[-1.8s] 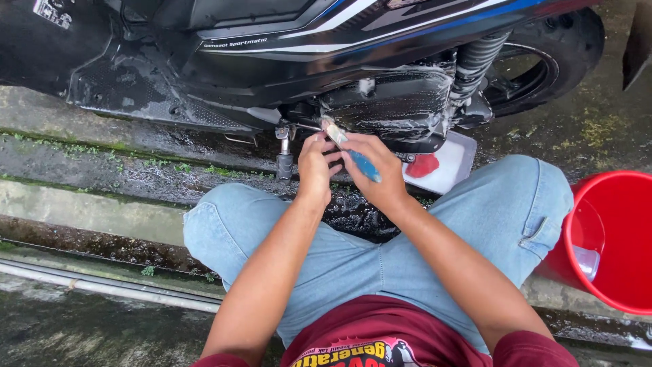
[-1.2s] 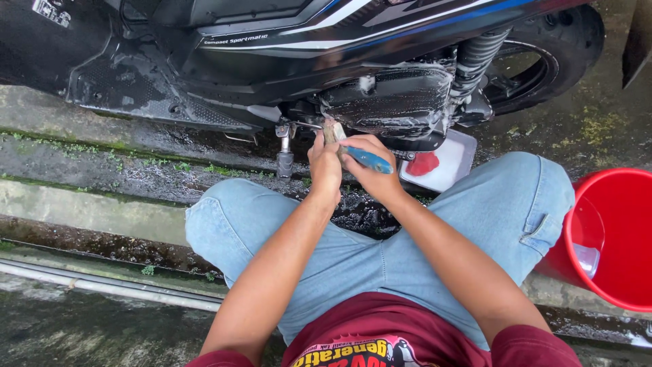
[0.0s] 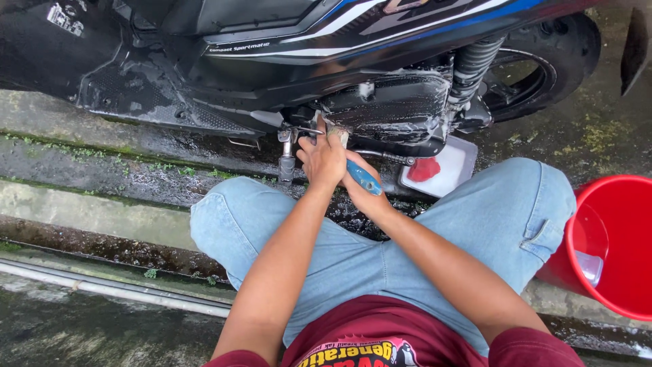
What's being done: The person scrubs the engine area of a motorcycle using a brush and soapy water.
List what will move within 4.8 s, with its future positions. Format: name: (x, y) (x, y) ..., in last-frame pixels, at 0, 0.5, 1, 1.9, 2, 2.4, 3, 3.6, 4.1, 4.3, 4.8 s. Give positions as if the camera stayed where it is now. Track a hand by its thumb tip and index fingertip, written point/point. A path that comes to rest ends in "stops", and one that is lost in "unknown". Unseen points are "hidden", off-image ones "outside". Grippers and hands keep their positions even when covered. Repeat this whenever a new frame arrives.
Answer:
blue-handled paintbrush: (351, 166) (353, 166) (356, 166) (357, 165) (357, 164) (363, 168) (382, 176) (410, 170) (444, 166) (452, 162) (470, 162)
left hand: (332, 135)/(321, 116) (334, 131)/(319, 117) (337, 129)/(321, 118) (339, 136)/(324, 121) (338, 136)/(324, 121) (347, 143)/(342, 125) (370, 147)/(368, 146) (386, 159)/(376, 140) (386, 158)/(382, 146) (390, 163)/(390, 151) (392, 157)/(386, 149)
right hand: (339, 166)/(335, 150) (341, 164)/(335, 148) (343, 165)/(337, 145) (345, 167)/(340, 148) (344, 168)/(340, 149) (354, 173)/(350, 151) (369, 182)/(370, 156) (400, 170)/(405, 150) (443, 157)/(446, 149) (435, 155)/(450, 146) (453, 153)/(488, 136)

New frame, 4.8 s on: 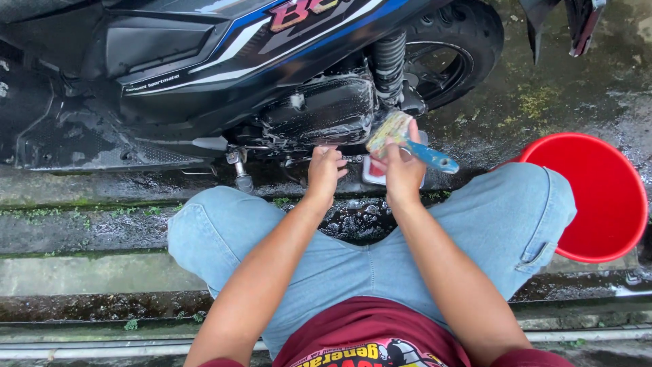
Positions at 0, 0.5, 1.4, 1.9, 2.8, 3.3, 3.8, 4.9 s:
blue-handled paintbrush: (407, 145) (407, 146) (411, 140) (401, 145) (428, 137) (419, 145) (417, 149) (379, 174)
left hand: (339, 155)/(335, 149) (353, 184)/(349, 151) (357, 188)/(344, 151) (357, 185)/(342, 149) (355, 177)/(338, 149) (359, 172)/(340, 150) (339, 158)/(343, 148) (289, 128)/(306, 135)
right hand: (390, 139)/(418, 117) (387, 142)/(417, 117) (391, 137)/(425, 113) (383, 144)/(406, 116) (404, 135)/(425, 103) (400, 139)/(411, 113) (400, 140)/(409, 118) (362, 164)/(377, 141)

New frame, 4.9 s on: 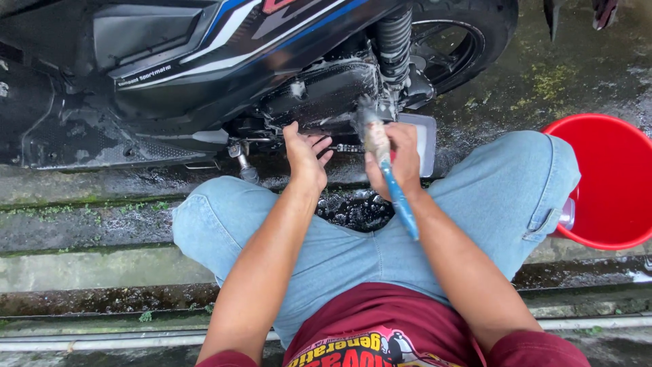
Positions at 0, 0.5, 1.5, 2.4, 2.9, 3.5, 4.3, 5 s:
blue-handled paintbrush: (385, 163) (397, 148) (445, 93) (422, 118) (408, 119) (430, 119) (415, 110) (402, 117)
left hand: (293, 119)/(311, 126) (303, 129)/(288, 132) (333, 106)/(321, 60) (349, 117)/(339, 68) stops
right hand: (368, 153)/(383, 129) (382, 133)/(392, 112) (415, 87)/(420, 51) (391, 108)/(396, 84) (383, 104)/(389, 83) (403, 103)/(410, 89) (390, 94)/(395, 78) (391, 98)/(405, 70)

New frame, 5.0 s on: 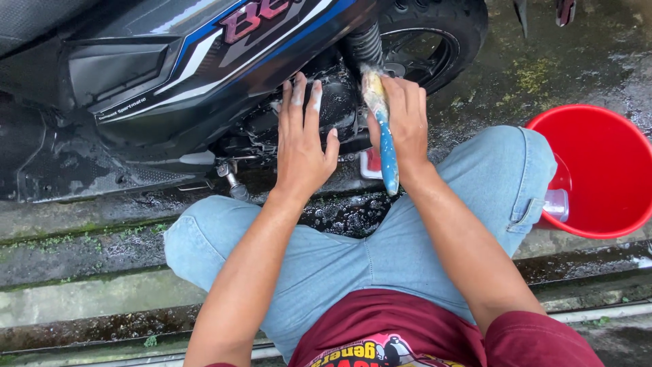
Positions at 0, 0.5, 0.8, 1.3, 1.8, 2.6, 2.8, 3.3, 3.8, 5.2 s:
blue-handled paintbrush: (382, 120) (385, 110) (374, 111) (385, 110) (380, 114) (400, 113) (382, 123) (389, 119) (407, 107) (414, 104)
right hand: (370, 103)/(379, 75) (369, 99)/(375, 69) (363, 102)/(369, 66) (371, 97)/(383, 65) (364, 107)/(365, 73) (385, 92)/(398, 67) (356, 110)/(363, 82) (365, 101)/(372, 76) (388, 90)/(404, 62) (397, 84)/(418, 51)

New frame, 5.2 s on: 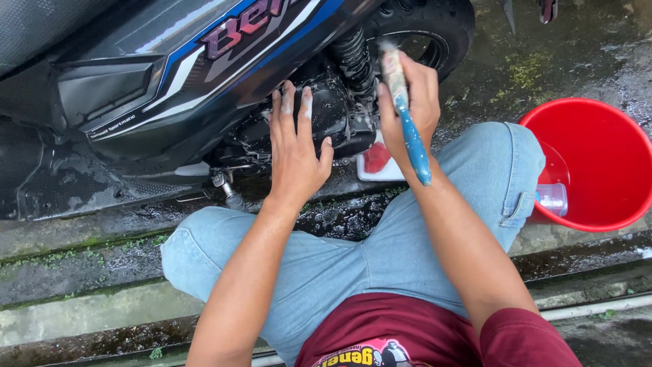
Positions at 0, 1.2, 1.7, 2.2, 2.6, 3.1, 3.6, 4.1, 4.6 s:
blue-handled paintbrush: (401, 106) (422, 96) (396, 111) (399, 110) (414, 103) (408, 100) (393, 112) (365, 123) (364, 116)
right hand: (383, 87)/(401, 54) (395, 75)/(400, 56) (373, 102)/(380, 87) (364, 114)/(369, 106) (391, 95)/(395, 77) (384, 96)/(387, 72) (367, 122)/(380, 117) (361, 119)/(366, 88) (361, 118)/(367, 88)

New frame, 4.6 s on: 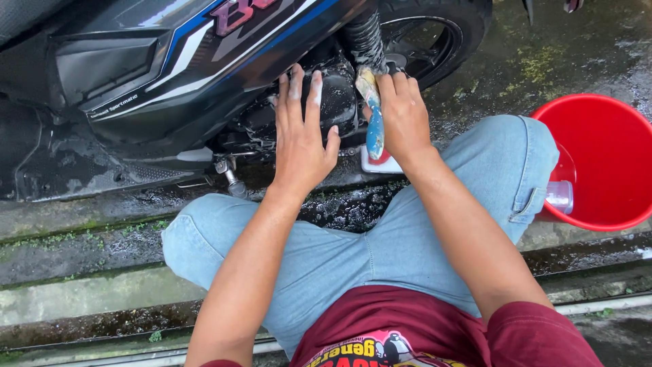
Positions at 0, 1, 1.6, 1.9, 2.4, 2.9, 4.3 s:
blue-handled paintbrush: (373, 105) (382, 115) (390, 101) (392, 105) (390, 99) (421, 93) (438, 83)
right hand: (369, 107)/(377, 76) (380, 114)/(392, 82) (378, 104)/(377, 70) (379, 109)/(378, 72) (383, 104)/(389, 72) (395, 82)/(403, 73) (412, 62)/(411, 57)

